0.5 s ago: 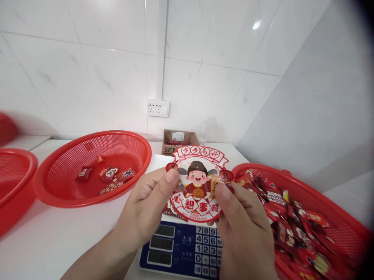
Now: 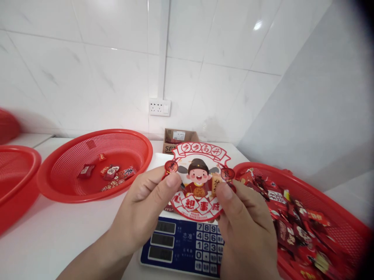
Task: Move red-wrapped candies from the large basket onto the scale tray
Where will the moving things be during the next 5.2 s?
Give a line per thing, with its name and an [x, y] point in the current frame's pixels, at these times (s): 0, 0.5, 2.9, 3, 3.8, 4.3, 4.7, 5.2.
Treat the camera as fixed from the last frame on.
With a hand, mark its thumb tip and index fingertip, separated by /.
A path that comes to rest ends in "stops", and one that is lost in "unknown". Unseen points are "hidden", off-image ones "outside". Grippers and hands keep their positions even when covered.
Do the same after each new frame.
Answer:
round red-and-white cartoon candy packet: [199, 181] [202, 181] [206, 184] [207, 185] [192, 193] [202, 195] stops
right hand: [216, 178]/[212, 210] [219, 179]/[214, 213] [246, 177]/[230, 208] [245, 177]/[232, 206] [200, 206]/[191, 155] [207, 185]/[210, 153] [214, 177]/[212, 153] [219, 177]/[223, 152]

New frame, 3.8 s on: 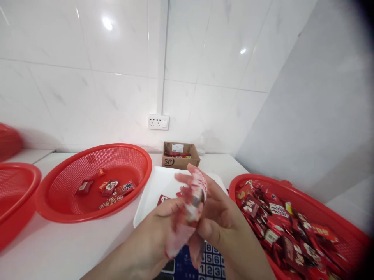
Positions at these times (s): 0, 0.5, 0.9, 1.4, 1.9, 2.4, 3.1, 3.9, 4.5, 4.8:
round red-and-white cartoon candy packet: [190, 208] [199, 210] [195, 212] [197, 211] [196, 210] [196, 210] [196, 210] [194, 199] [195, 201] [199, 201]
left hand: [202, 202]/[207, 233] [171, 184]/[181, 204] [179, 186]/[176, 212] [180, 186]/[171, 210] [178, 187]/[173, 213] [177, 186]/[171, 215] [178, 185]/[170, 214] [173, 193]/[176, 209] [170, 195]/[176, 210] [182, 197]/[184, 214]
right hand: [196, 221]/[188, 170] [203, 200]/[205, 168] [210, 192]/[207, 169] [214, 192]/[217, 168] [216, 192]/[218, 169] [211, 191]/[215, 173] [210, 190]/[214, 178] [209, 204]/[203, 196] [205, 208]/[197, 204] [210, 207]/[207, 210]

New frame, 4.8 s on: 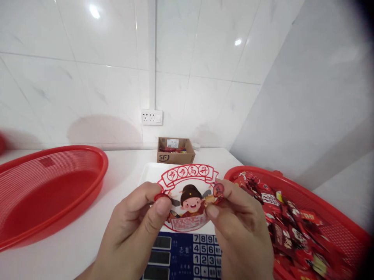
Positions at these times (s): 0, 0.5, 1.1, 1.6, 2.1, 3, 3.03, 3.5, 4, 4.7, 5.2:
round red-and-white cartoon candy packet: [189, 198] [191, 195] [182, 196] [193, 202] [189, 206] [186, 204] [186, 204] [180, 194] [191, 201] [219, 167] [204, 180]
left hand: [171, 196]/[173, 213] [189, 203]/[194, 189] [179, 201]/[186, 183] [193, 216]/[193, 200] [182, 207]/[182, 213] [178, 205]/[183, 205] [176, 204]/[182, 203] [169, 193]/[178, 193] [195, 214]/[193, 200] [149, 194]/[139, 165] [135, 191]/[131, 172]
right hand: [202, 203]/[198, 208] [200, 197]/[198, 202] [194, 201]/[189, 209] [204, 204]/[207, 188] [198, 202]/[191, 196] [192, 203]/[181, 197] [192, 202]/[181, 197] [193, 211]/[178, 185] [191, 196]/[184, 201] [221, 176]/[219, 171] [212, 187]/[208, 185]

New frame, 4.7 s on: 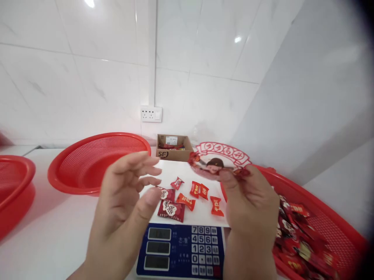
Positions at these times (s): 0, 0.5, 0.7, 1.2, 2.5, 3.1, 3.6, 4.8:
round red-and-white cartoon candy packet: [219, 161] [203, 175] [223, 190] [211, 199] [341, 183] [334, 179] [326, 177] [218, 164]
dark red square packet with white label: [165, 194] [165, 194] [165, 194] [162, 188] [122, 156] [131, 169] stops
dark red square packet with white label: [171, 210] [171, 210] [171, 210] hidden [120, 159] [99, 180] stops
small orange-red candy: [186, 201] [186, 201] [186, 201] [200, 198] [206, 180] [193, 188] [128, 155] [108, 178]
small orange-red candy: [196, 189] [196, 189] [196, 189] [196, 189] [196, 189] [196, 189] [135, 152] hidden
left hand: [154, 184]/[145, 157] [142, 181]/[138, 163] [178, 190]/[182, 180] [193, 206]/[193, 183] [131, 156]/[130, 150] [183, 192]/[187, 189] [127, 156]/[128, 153] [154, 167]/[152, 172]
right hand: [220, 169]/[218, 164] [210, 181]/[206, 179] [233, 202]/[228, 196] [224, 209]/[217, 200] [363, 191]/outside [331, 186]/outside [326, 184]/outside [238, 170]/[233, 160]

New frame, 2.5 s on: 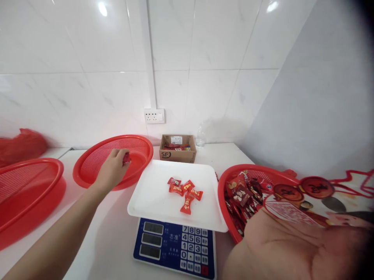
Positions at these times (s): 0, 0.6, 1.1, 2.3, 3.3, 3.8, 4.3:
round red-and-white cartoon candy packet: [324, 204] [321, 198] [313, 195] [205, 170] [166, 192] stops
dark red square packet with white label: [126, 158] [136, 169] stops
dark red square packet with white label: [125, 161] [109, 178] stops
small orange-red candy: [177, 189] [178, 192] [126, 159] [114, 178] stops
small orange-red candy: [188, 187] [188, 187] [134, 156] hidden hidden hidden hidden
left hand: [130, 160]/[131, 154] [179, 193]/[184, 190] [129, 159]/[131, 156] [151, 169]/[151, 173] [129, 215]/[130, 197] [131, 215]/[133, 203] [129, 215]/[131, 201]
right hand: [335, 218]/outside [303, 208]/[344, 201] [298, 205]/[347, 198] [212, 181]/[207, 171] [265, 260]/[259, 234] [266, 245]/[262, 221] [261, 249]/[260, 243]

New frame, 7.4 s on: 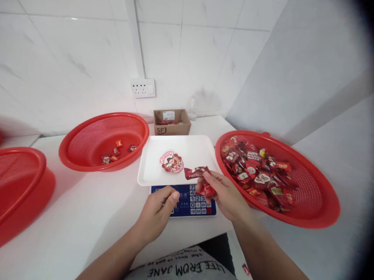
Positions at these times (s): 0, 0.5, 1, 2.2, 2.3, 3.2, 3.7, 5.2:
bright red snack packet: [207, 190] [193, 192] [195, 206] [213, 234] [213, 235] [202, 242] [200, 246] [188, 215]
left hand: [178, 191]/[176, 208] [190, 202]/[192, 205] [193, 215]/[195, 221] [192, 221]/[200, 232] [194, 220]/[201, 235] [186, 216]/[194, 221] [188, 222]/[189, 224] [173, 225]/[178, 212]
right hand: [203, 172]/[198, 182] [196, 188]/[187, 177] [199, 197]/[199, 210] [201, 270]/[184, 221] [198, 263]/[183, 220] [187, 250]/[180, 217] [179, 274]/[181, 215] [190, 224]/[189, 194]

